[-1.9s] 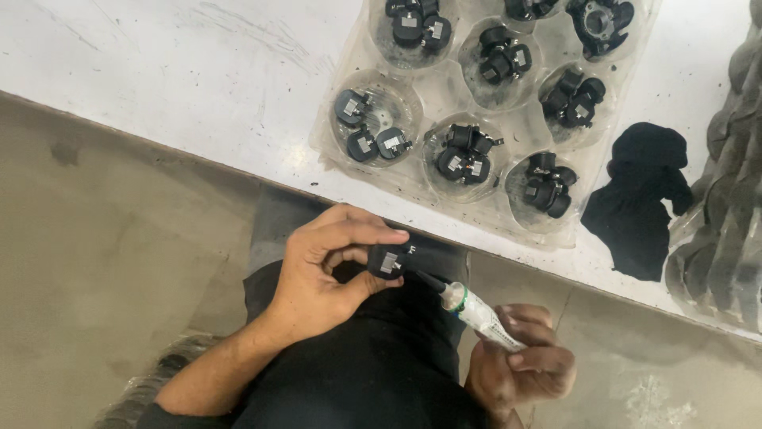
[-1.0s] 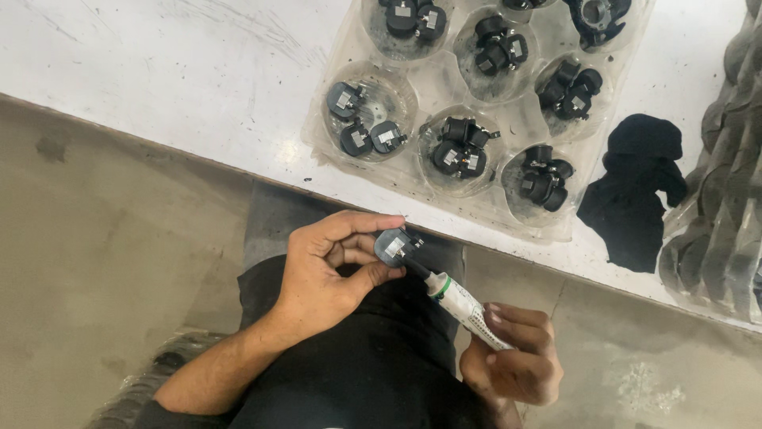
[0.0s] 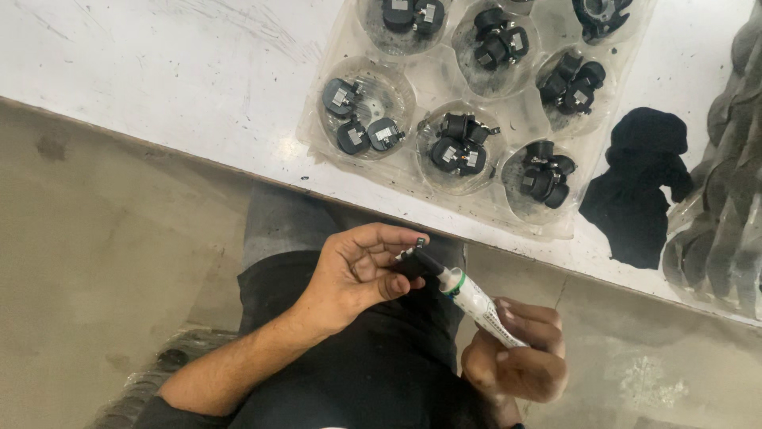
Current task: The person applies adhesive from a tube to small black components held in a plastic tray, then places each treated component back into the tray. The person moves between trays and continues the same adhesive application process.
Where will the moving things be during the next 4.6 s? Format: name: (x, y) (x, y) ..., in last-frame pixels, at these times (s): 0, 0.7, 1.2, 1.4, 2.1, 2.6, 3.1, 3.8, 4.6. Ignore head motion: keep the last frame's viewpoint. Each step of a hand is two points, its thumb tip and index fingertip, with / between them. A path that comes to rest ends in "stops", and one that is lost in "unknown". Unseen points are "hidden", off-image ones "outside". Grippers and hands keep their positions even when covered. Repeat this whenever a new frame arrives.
white adhesive tube: (474, 304) (474, 303) (508, 296) (508, 298) (495, 287) (496, 283) (496, 284) (484, 278) (481, 278)
small round black component: (411, 262) (408, 262) (383, 176) (385, 69) (388, 96) (401, 100) stops
small round black component: (339, 97) (339, 97) (339, 97) (339, 97) (339, 97) (339, 97) (339, 97) (341, 96) (357, 84)
left hand: (408, 283)/(420, 238) (392, 274)/(409, 241) (380, 195)/(375, 151) (373, 87)/(379, 47) (389, 113)/(361, 92) (391, 54)/(365, 27) unknown
right hand: (474, 359)/(518, 346) (473, 329)/(511, 343) (516, 332)/(547, 340) (511, 320)/(543, 341) (502, 301)/(529, 334) (502, 298)/(527, 329) (502, 299)/(526, 329) (491, 292)/(516, 321) (490, 294)/(511, 321)

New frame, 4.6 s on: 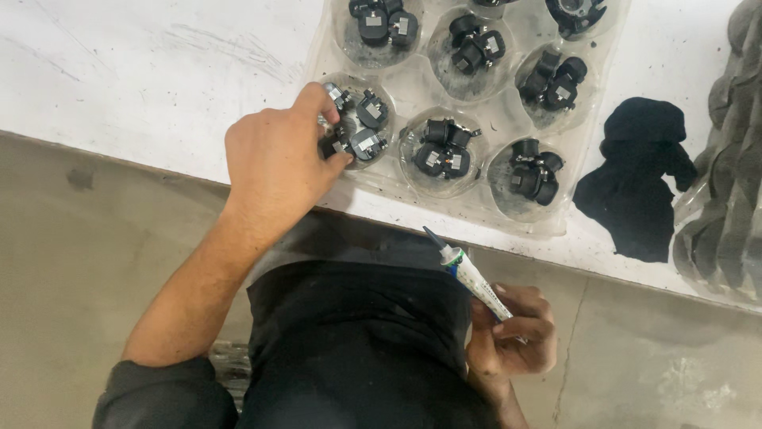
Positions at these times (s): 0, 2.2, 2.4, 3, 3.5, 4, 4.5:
white adhesive tube: (473, 279) (511, 281) (505, 267) (468, 297) (467, 298) (466, 299) (490, 302)
small round black component: (361, 6) outside (328, 105) (383, 238) (393, 244) (391, 242) (403, 251)
left hand: (344, 157)/(327, 117) outside (354, 130)/(322, 65) (385, 254)/(385, 209) (388, 262)/(398, 217) (389, 263)/(395, 217) (402, 271)/(408, 225)
right hand: (482, 295)/(504, 321) (518, 300)/(539, 321) (506, 291)/(531, 305) (481, 308)/(513, 334) (479, 307)/(511, 337) (471, 330)/(511, 342) (486, 362)/(530, 345)

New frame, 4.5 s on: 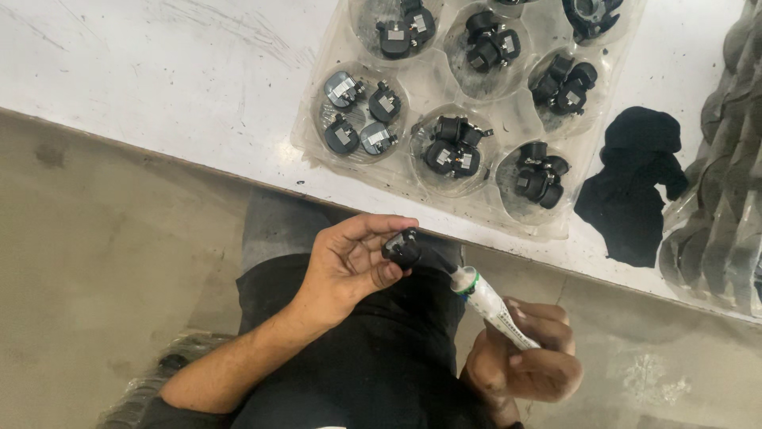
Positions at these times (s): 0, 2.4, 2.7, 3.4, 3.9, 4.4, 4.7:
white adhesive tube: (487, 303) (509, 281) (498, 271) (496, 281) (497, 281) (501, 279) (485, 287)
small round black component: (402, 248) hidden hidden hidden hidden hidden (377, 5)
small round black component: (394, 39) (394, 39) (394, 39) hidden hidden (383, 62) (394, 230)
left hand: (401, 269)/(408, 222) (392, 71)/(397, 42) (616, 367)/(635, 350) (455, 159)/(469, 134) (406, 42)/(382, 13) (391, 85)/(387, 40) (403, 255)/(414, 197)
right hand: (483, 362)/(524, 345) (514, 296)/(541, 331) (501, 288)/(532, 317) (497, 297)/(522, 327) (499, 294)/(525, 327) (502, 294)/(529, 325) (486, 303)/(516, 328)

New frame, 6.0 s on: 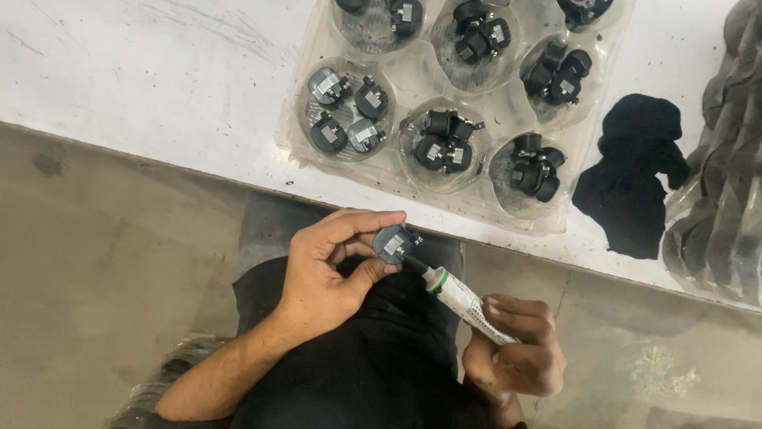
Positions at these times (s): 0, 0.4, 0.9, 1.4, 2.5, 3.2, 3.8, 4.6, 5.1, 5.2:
white adhesive tube: (461, 300) (461, 300) (461, 298) (474, 296) (503, 298) (489, 286) (485, 279) (484, 288) (464, 304) (466, 305)
small round black component: (393, 243) (392, 241) (391, 236) (405, 248) (386, 223) (364, 33) stops
small round black component: (406, 15) (406, 15) (406, 15) (406, 15) (406, 15) (406, 15) (404, 16) (370, 229) (391, 247) (391, 246)
left hand: (384, 263)/(399, 218) (389, 261)/(398, 216) (393, 259)/(396, 211) (398, 266)/(410, 228) (383, 238)/(384, 190) (378, 38)/outside (379, 36)/(393, 4) (383, 241)/(368, 206) (393, 260)/(389, 218) (390, 259)/(391, 218)
right hand: (481, 307)/(505, 341) (481, 301)/(504, 343) (479, 297)/(503, 341) (478, 331)/(516, 335) (507, 345)/(539, 341) (496, 295)/(523, 333) (491, 292)/(517, 325) (487, 302)/(521, 325) (476, 319)/(506, 343) (479, 334)/(509, 345)

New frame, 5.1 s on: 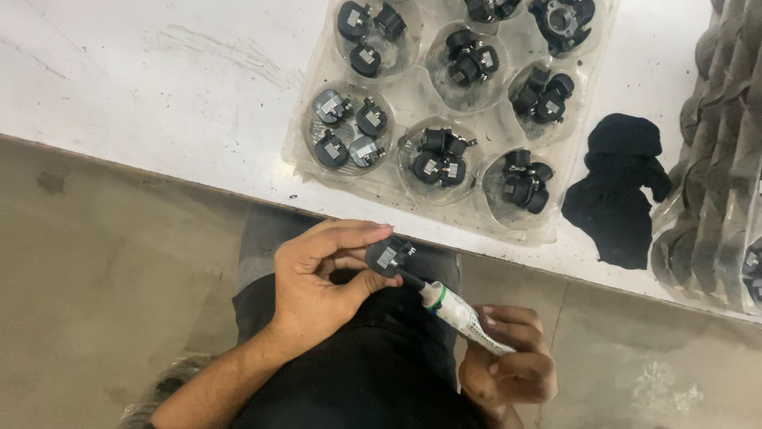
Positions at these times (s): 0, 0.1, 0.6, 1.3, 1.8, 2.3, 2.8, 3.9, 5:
white adhesive tube: (458, 313) (461, 314) (461, 311) (461, 310) (478, 308) (470, 302) (467, 303) (513, 310) (501, 304)
small round black component: (387, 256) (387, 256) (392, 256) (391, 251) (401, 261) (404, 265) (401, 266) (408, 47) (405, 56)
left hand: (390, 270)/(385, 230) (387, 269)/(387, 230) (390, 276)/(392, 232) (391, 275)/(392, 229) (397, 282)/(404, 240) (399, 286)/(411, 250) (389, 282)/(404, 251) (383, 62)/(391, 34) unknown
right hand: (471, 328)/(500, 351) (473, 342)/(502, 353) (471, 321)/(501, 351) (468, 330)/(503, 351) (485, 357)/(519, 346) (473, 331)/(509, 342) (474, 318)/(509, 343) (518, 322)/(543, 356) (508, 316)/(530, 350)

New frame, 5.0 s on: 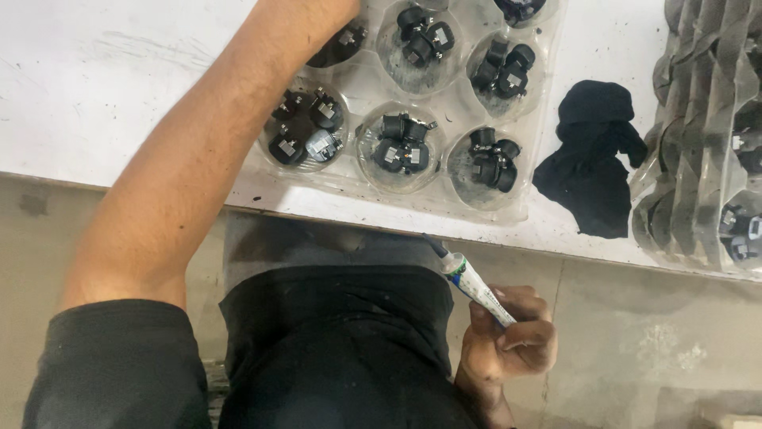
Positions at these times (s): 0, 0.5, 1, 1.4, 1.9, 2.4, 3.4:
white adhesive tube: (474, 286) (468, 281) (439, 293) (445, 298) (437, 297) (439, 294) (451, 290)
small round black component: hidden outside (356, 241) (356, 242) (363, 245) (365, 241) (385, 256)
right hand: (481, 297)/(506, 329) (473, 295)/(501, 325) (454, 302)/(484, 326) (455, 331)/(486, 332) (456, 302)/(480, 332) (451, 297)/(482, 333) (462, 292)/(488, 325)

